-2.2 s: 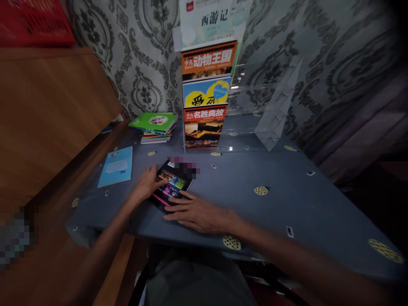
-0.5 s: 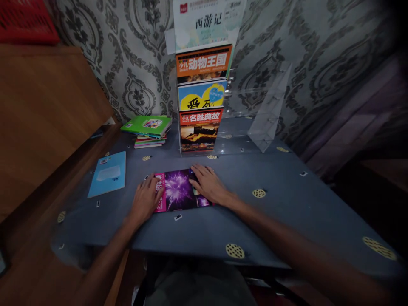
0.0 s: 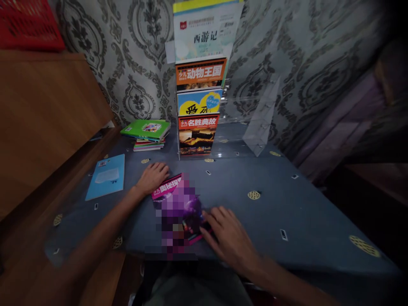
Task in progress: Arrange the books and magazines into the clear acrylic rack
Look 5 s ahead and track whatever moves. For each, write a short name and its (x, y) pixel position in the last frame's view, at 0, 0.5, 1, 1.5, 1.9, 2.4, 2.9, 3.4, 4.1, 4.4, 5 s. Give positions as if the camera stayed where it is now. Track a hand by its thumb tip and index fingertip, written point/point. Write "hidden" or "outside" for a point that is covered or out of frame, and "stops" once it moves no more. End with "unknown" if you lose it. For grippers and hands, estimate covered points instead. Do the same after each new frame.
purple and pink magazine: (177, 209) (175, 211) (175, 212) (190, 208) (183, 197) (182, 191) (186, 190) (186, 190) (186, 193) stops
left hand: (168, 175)/(169, 172) (156, 177)/(159, 175) (156, 193)/(159, 187) (186, 184)/(190, 176) (155, 175)/(155, 168) (122, 179)/(119, 176) unknown
right hand: (201, 222)/(200, 213) (159, 204)/(158, 187) (180, 193)/(183, 179) (194, 188)/(192, 177) (187, 183)/(186, 172) (187, 179)/(187, 170) (178, 200)/(172, 191) (190, 193)/(190, 176) (196, 186)/(198, 171) (184, 214)/(185, 193) (189, 224)/(186, 237)

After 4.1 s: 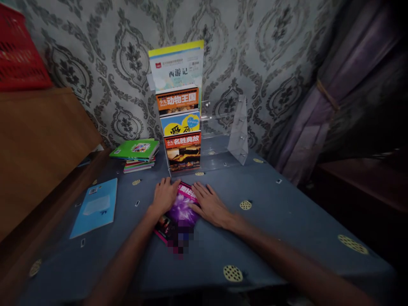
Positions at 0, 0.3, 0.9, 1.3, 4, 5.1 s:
purple and pink magazine: (180, 212) (182, 215) (182, 215) (181, 219) (183, 145) (187, 141)
left hand: (176, 189)/(180, 181) (174, 188)/(175, 184) (172, 185)/(168, 193) (177, 189)/(170, 198) (154, 142)/(158, 151) (166, 141)/(170, 147)
right hand: (189, 204)/(190, 187) (180, 238)/(178, 213) (184, 250)/(182, 266) (184, 241)/(180, 250) (191, 150)/(192, 156) (198, 147)/(197, 144)

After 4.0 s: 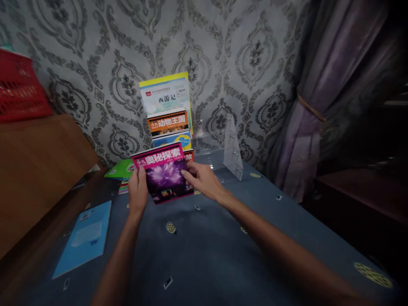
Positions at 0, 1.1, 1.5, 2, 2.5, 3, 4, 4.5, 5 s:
purple and pink magazine: (165, 174) (174, 165) (178, 172) (177, 172) (177, 170) (177, 170) (175, 172) (176, 176) (176, 176)
left hand: (144, 166)/(148, 174) (157, 162)/(162, 168) (161, 168)/(163, 172) (162, 172)/(161, 173) (162, 172)/(163, 172) (162, 172)/(163, 172) (162, 172)/(161, 172) (155, 178)/(154, 175) (98, 216)/(93, 215)
right hand: (182, 172)/(183, 177) (190, 166)/(190, 162) (193, 169)/(195, 168) (194, 168)/(195, 163) (196, 166)/(193, 166) (196, 167)/(194, 166) (196, 177)/(192, 180) unknown

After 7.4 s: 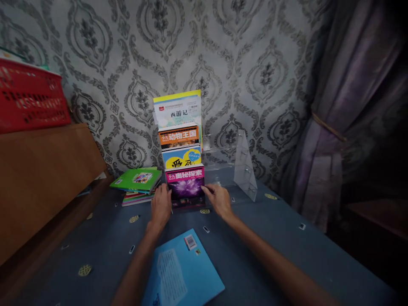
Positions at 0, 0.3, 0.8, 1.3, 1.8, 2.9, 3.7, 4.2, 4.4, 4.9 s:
light blue book with a girl on the cover: (181, 274) (181, 274) (181, 274) (181, 274) (181, 274) (181, 274) (168, 280) stops
left hand: (168, 190)/(170, 191) (168, 190)/(170, 191) (168, 188)/(166, 179) (168, 168)/(162, 157) (164, 160)/(166, 155) (162, 161)/(164, 155) (165, 241)/(168, 231) (168, 261)/(171, 241) (152, 263)/(157, 245) (154, 262)/(149, 255)
right hand: (202, 186)/(200, 190) (202, 186)/(202, 194) (203, 188)/(202, 194) (204, 180)/(202, 182) (197, 169)/(199, 156) (196, 175)/(198, 163) (200, 186)/(204, 173) (177, 266)/(174, 234) (187, 259)/(183, 232) outside/(172, 273)

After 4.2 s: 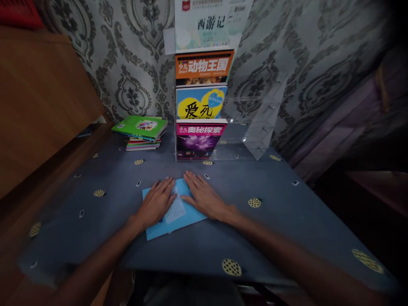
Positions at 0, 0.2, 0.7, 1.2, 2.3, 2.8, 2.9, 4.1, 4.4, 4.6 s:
light blue book with a girl on the cover: (173, 207) (177, 206) (176, 206) (178, 207) (204, 177) (189, 204) (189, 204) (178, 211) stops
left hand: (173, 195)/(176, 182) (159, 195)/(163, 184) (161, 195)/(156, 190) (159, 194)/(155, 191) (176, 176)/(183, 175) (173, 220)/(176, 208) (175, 206)/(180, 198) (155, 183)/(154, 176) (152, 188)/(150, 180) (148, 193)/(144, 183)
right hand: (180, 198)/(180, 177) (190, 195)/(187, 177) (182, 230)/(176, 203) (172, 279)/(152, 256) (211, 203)/(202, 184) (216, 201)/(204, 193) (195, 213)/(184, 205) (186, 219)/(180, 204) (170, 185)/(168, 173) (177, 185)/(175, 173)

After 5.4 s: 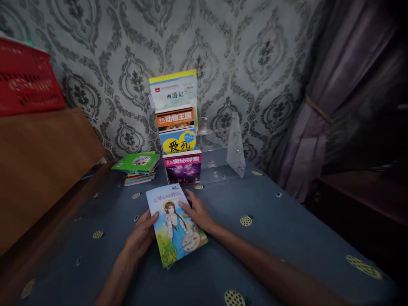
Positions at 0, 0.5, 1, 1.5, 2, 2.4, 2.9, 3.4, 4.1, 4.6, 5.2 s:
light blue book with a girl on the cover: (175, 223) (180, 195) (182, 155) (181, 164) (177, 182) (177, 185) (181, 196) (185, 200) (188, 160) (182, 163) (184, 167)
left hand: (164, 213)/(164, 204) (168, 184)/(170, 181) (170, 154)/(172, 151) (169, 161)/(171, 157) (168, 193)/(170, 189) (171, 195)/(171, 191) (176, 202)/(179, 195) (173, 202)/(179, 196) (175, 166)/(176, 161) (171, 168)/(172, 163) (169, 168)/(168, 167)
right hand: (179, 203)/(181, 192) (191, 186)/(188, 191) (195, 152)/(194, 154) (194, 158)/(192, 159) (193, 183)/(191, 183) (196, 192)/(193, 187) (196, 193)/(191, 192) (195, 202)/(190, 197) (198, 163)/(194, 161) (196, 164)/(194, 164) (199, 168)/(198, 164)

